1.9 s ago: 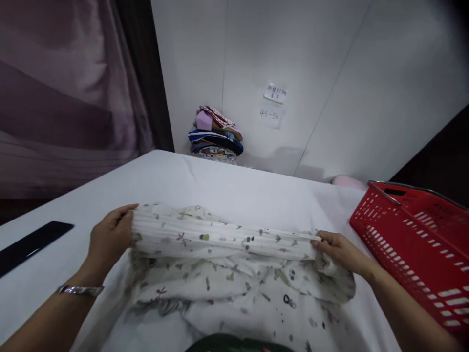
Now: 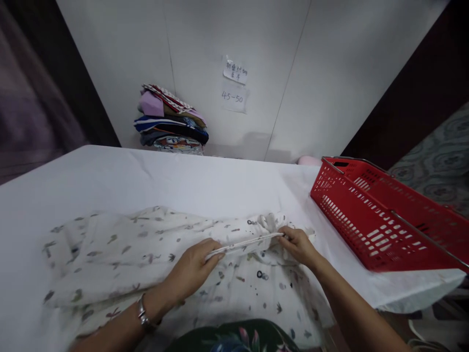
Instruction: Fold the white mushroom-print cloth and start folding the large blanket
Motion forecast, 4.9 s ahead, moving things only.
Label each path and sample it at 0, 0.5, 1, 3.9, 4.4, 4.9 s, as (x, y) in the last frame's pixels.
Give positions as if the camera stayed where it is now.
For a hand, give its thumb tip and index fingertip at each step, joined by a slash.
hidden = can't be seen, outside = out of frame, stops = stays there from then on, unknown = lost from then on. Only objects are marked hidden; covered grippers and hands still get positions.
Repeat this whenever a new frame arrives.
white patterned cloth: (191, 269) (190, 254) (188, 282) (186, 219) (190, 209) (201, 208)
right hand: (277, 238)/(276, 241) (366, 203)/(362, 212) (342, 241)/(319, 241) (329, 260)/(324, 255) (327, 266)/(320, 260) (332, 257)/(322, 251)

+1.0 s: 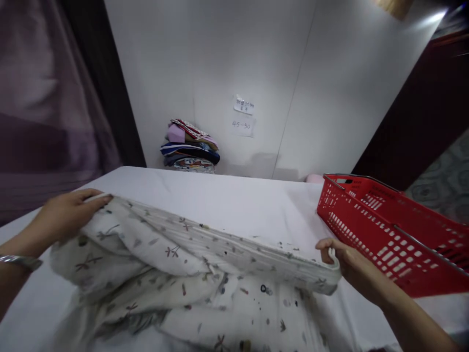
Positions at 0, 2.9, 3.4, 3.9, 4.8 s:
white patterned cloth: (198, 279) (197, 231) (201, 222) (211, 219) (225, 213)
right hand: (338, 249)/(319, 251) (341, 282)/(335, 276) (339, 288)/(331, 282) (341, 277)/(331, 270) (299, 217)/(299, 218)

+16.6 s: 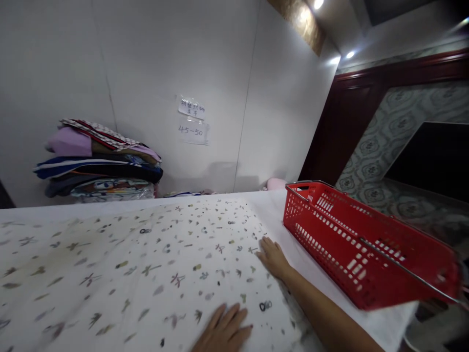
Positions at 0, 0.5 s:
white patterned cloth: (150, 272) (114, 301)
right hand: (258, 254)/(259, 241) (303, 311)/(301, 289)

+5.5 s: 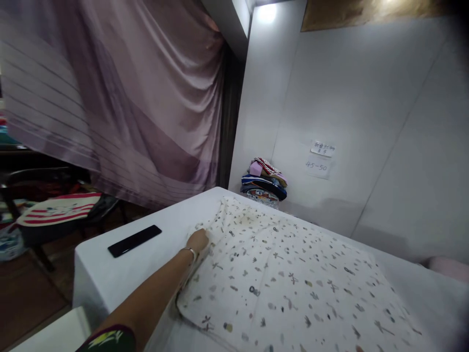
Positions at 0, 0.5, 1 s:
white patterned cloth: (286, 279) (281, 274) (273, 268)

